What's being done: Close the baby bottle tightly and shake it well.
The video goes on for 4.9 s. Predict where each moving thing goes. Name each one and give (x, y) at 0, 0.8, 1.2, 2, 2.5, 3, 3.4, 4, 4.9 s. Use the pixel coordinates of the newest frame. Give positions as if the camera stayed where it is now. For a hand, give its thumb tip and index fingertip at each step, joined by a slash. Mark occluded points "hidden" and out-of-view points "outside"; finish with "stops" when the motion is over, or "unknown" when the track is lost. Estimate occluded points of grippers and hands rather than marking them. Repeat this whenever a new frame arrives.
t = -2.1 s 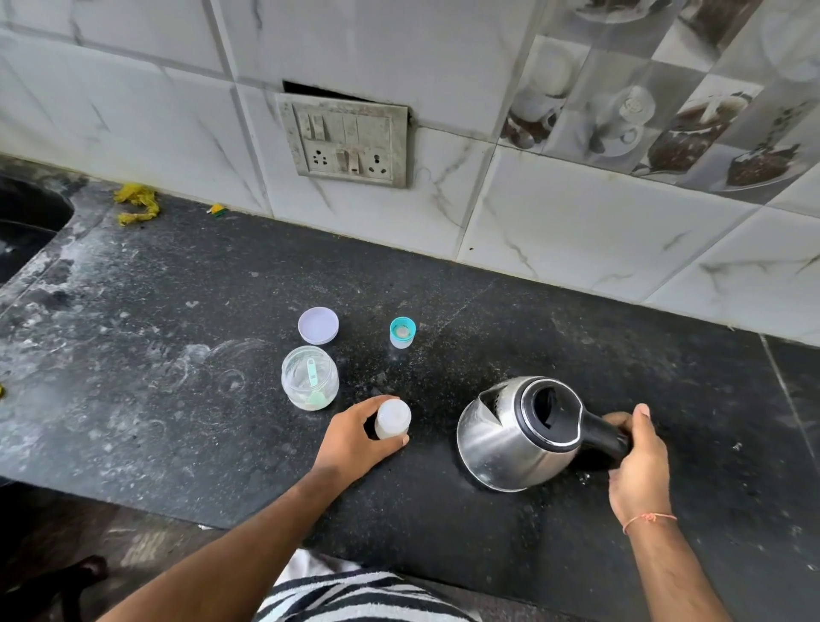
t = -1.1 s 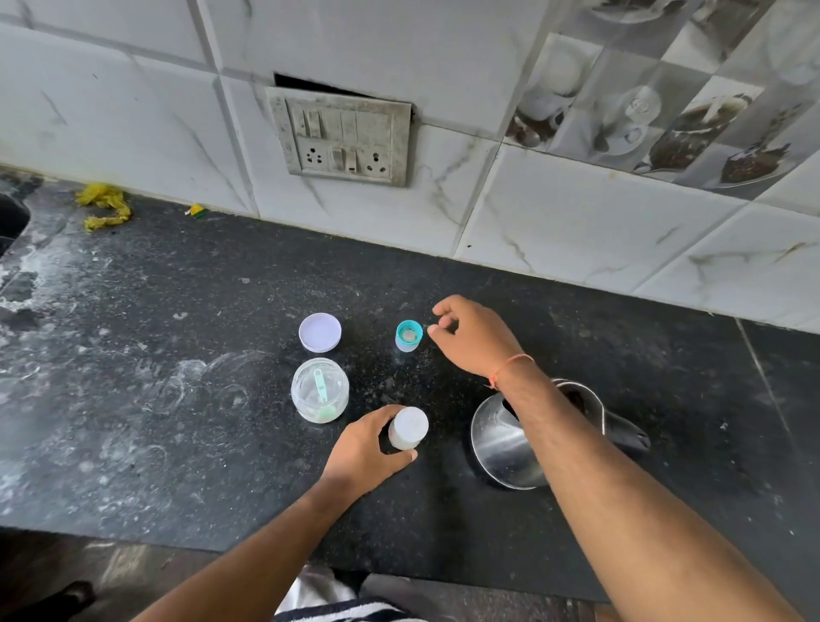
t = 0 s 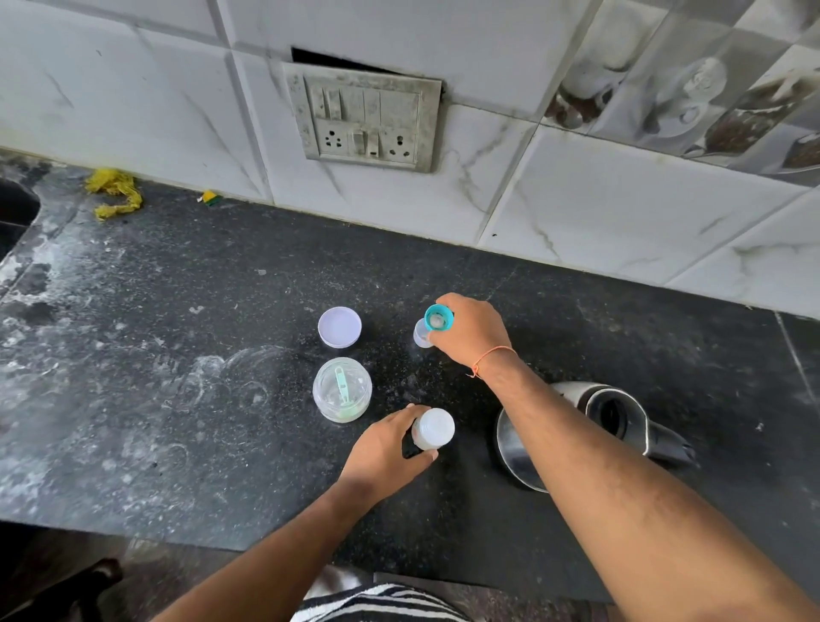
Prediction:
teal screw ring with nipple: (438, 318) (444, 423) (436, 425) (436, 428) (432, 425) (438, 433) (438, 430) stops
right hand: (429, 329)/(440, 306) (452, 438)/(440, 403) (435, 446)/(431, 406) (441, 441)/(428, 411) (437, 433)/(439, 408) (455, 429)/(422, 424) (451, 432)/(424, 417) (445, 440)/(431, 405) (440, 433)/(443, 405)

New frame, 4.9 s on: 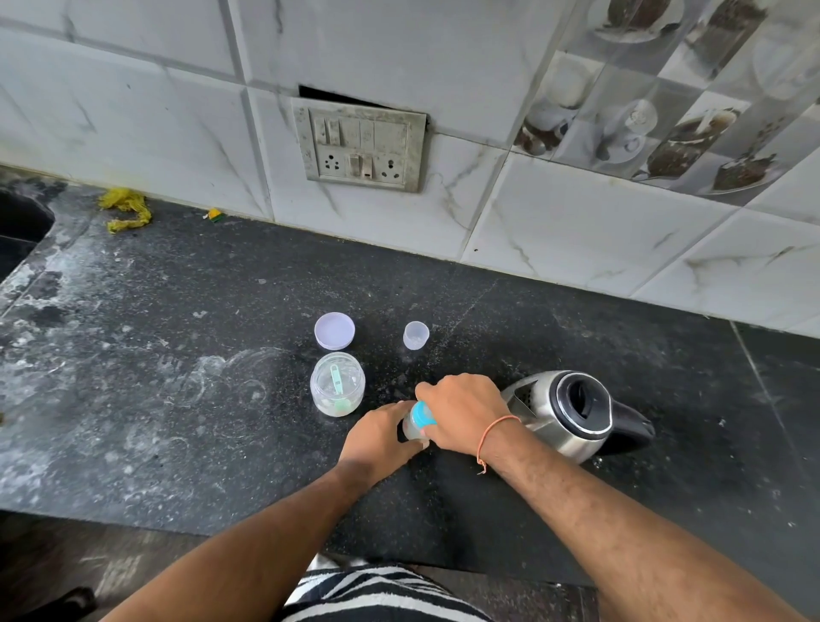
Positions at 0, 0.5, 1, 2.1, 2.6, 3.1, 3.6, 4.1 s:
left hand: (426, 441)/(420, 403) (423, 438)/(420, 403) (427, 439)/(419, 405) (422, 446)/(417, 412) (398, 357)/(402, 347) (391, 329)/(395, 314) (397, 330)/(408, 335) (408, 321)/(402, 308)
right hand: (428, 419)/(431, 393) (411, 415)/(437, 399) (421, 424)/(436, 398) (408, 424)/(432, 396) (404, 347)/(421, 333) (413, 333)/(425, 314) (412, 323)/(419, 324) (421, 322)/(440, 311)

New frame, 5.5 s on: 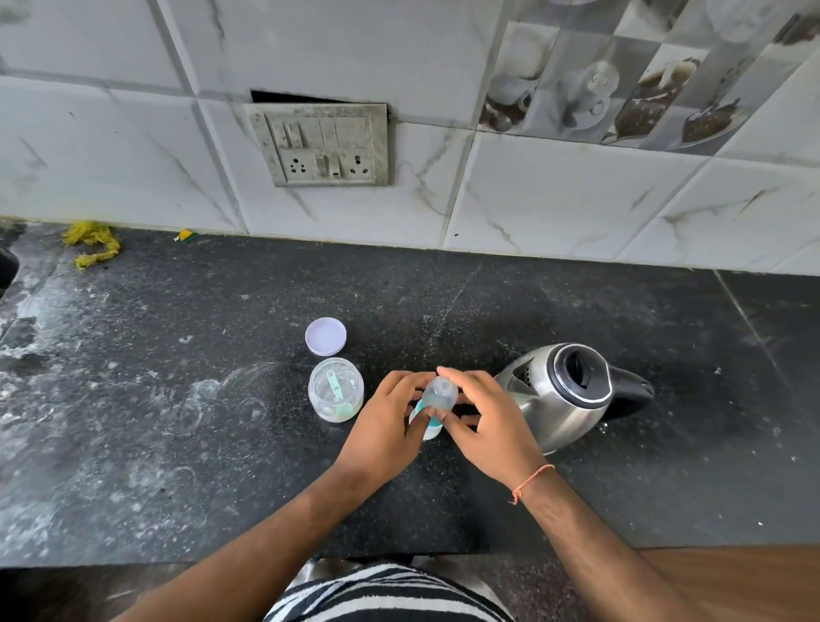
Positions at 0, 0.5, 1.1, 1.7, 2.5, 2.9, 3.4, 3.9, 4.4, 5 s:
translucent baby bottle: (425, 425) (425, 425) (425, 423) (433, 389) (419, 376) (404, 407) (409, 412) (410, 413) (417, 408) (433, 377)
teal screw ring with nipple: (433, 410) (433, 412) (431, 414) (458, 365) (446, 350) (419, 372) (421, 374) (421, 377) (430, 372) (461, 356)
small clear bottle cap: (441, 394) (435, 403) (437, 404) (468, 356) (458, 339) (427, 357) (427, 358) (426, 362) (436, 356) (473, 347)
left hand: (431, 409)/(434, 377) (423, 417)/(428, 389) (407, 452)/(399, 397) (389, 502)/(393, 421) (390, 501)/(394, 420) (389, 500)/(392, 415) (389, 500)/(393, 417) (387, 502)/(392, 419) stops
right hand: (439, 412)/(440, 368) (434, 421)/(435, 381) (413, 444)/(443, 373) (431, 387)/(463, 345) (418, 368)/(455, 332) (400, 387)/(433, 341) (410, 380)/(443, 340) (413, 376)/(449, 342) (425, 368)/(460, 344) (437, 359)/(475, 342)

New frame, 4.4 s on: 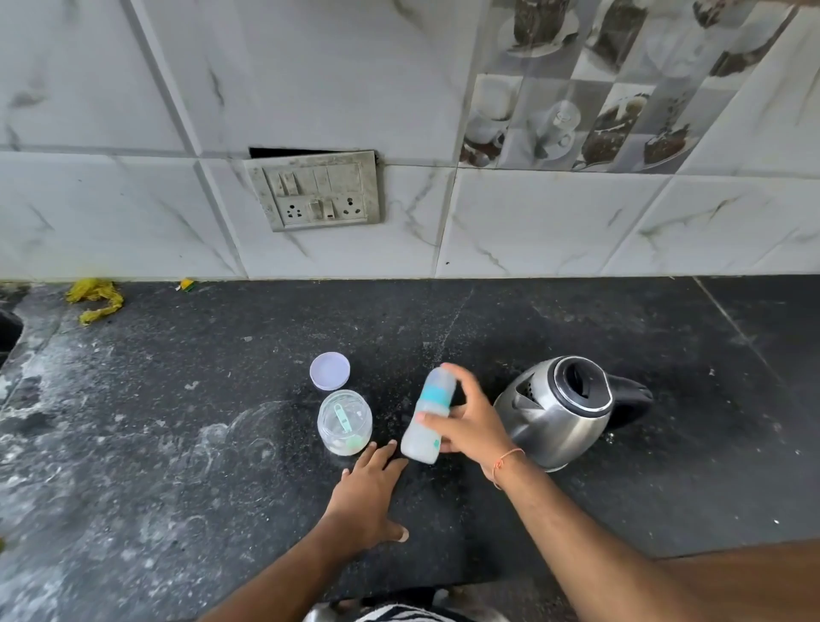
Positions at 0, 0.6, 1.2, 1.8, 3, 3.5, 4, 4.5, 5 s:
translucent baby bottle: (425, 433) (437, 401) (422, 427) (431, 412) (427, 418) (422, 439) (422, 446) (416, 451) (419, 443)
teal screw ring with nipple: (436, 396) (464, 377) (435, 392) (453, 385) (450, 388) (435, 402) (428, 409) (421, 413) (428, 405)
small clear bottle cap: (441, 380) (475, 367) (441, 377) (464, 373) (460, 376) (442, 387) (432, 392) (423, 396) (433, 390)

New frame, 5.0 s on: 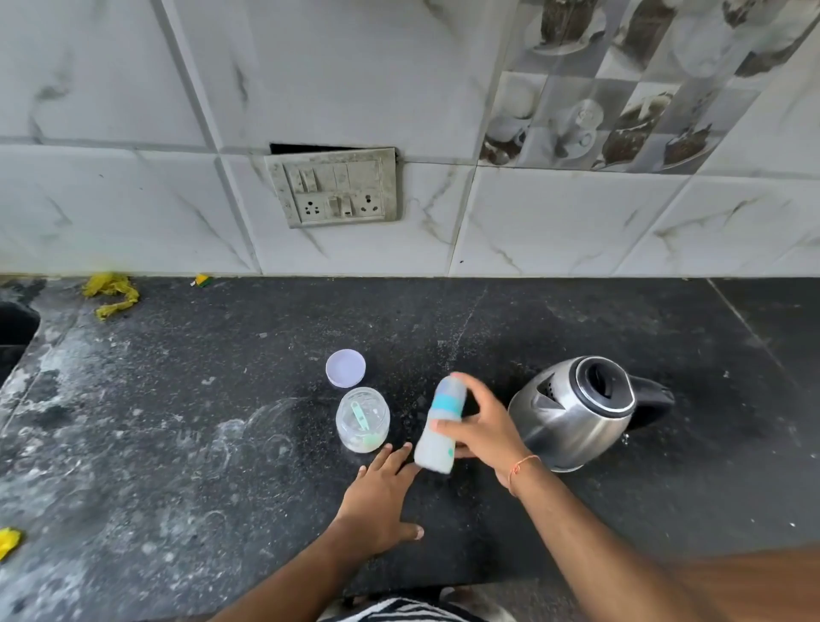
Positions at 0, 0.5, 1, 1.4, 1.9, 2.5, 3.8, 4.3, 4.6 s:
translucent baby bottle: (438, 441) (446, 435) (442, 441) (444, 431) (439, 445) (442, 438) (452, 418) (429, 433) (435, 435)
teal screw ring with nipple: (447, 404) (457, 400) (450, 404) (456, 397) (445, 408) (457, 405) (480, 398) (440, 396) (441, 393)
small clear bottle cap: (452, 389) (463, 384) (455, 387) (463, 381) (450, 391) (464, 390) (494, 389) (445, 379) (445, 377)
left hand: (422, 527)/(419, 453) (420, 528)/(417, 454) (422, 526)/(418, 453) (425, 526)/(420, 455) (425, 527)/(419, 455) (423, 525)/(417, 457) (434, 534)/(417, 453) (438, 449)/(429, 443) (426, 445)/(452, 459)
right hand: (451, 384)/(477, 369) (456, 385)/(483, 368) (445, 392)/(473, 369) (451, 387)/(477, 369) (450, 386)/(473, 373) (451, 394)/(478, 375) (448, 410)/(478, 381) (419, 407)/(450, 359) (436, 425)/(459, 369)

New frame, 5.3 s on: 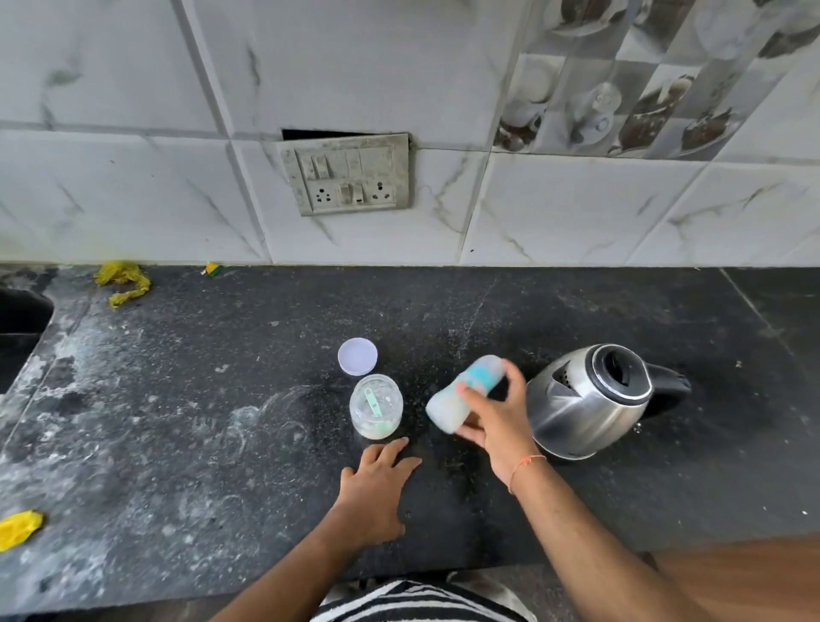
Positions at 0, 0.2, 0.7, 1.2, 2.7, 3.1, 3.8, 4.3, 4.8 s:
translucent baby bottle: (454, 404) (442, 433) (439, 434) (446, 425) (461, 405) (440, 447) (449, 423) (448, 419) (443, 426)
teal screw ring with nipple: (479, 378) (451, 396) (450, 397) (462, 391) (486, 379) (441, 408) (464, 386) (471, 387) (462, 391)
small clear bottle cap: (491, 368) (456, 379) (456, 380) (470, 377) (496, 370) (441, 391) (472, 372) (481, 376) (470, 377)
right hand: (452, 399)/(484, 364) (437, 411)/(464, 367) (435, 412)/(464, 369) (443, 408)/(474, 369) (456, 397)/(489, 364) (435, 409)/(462, 370) (449, 400)/(481, 364) (445, 403)/(479, 369) (441, 410)/(470, 370)

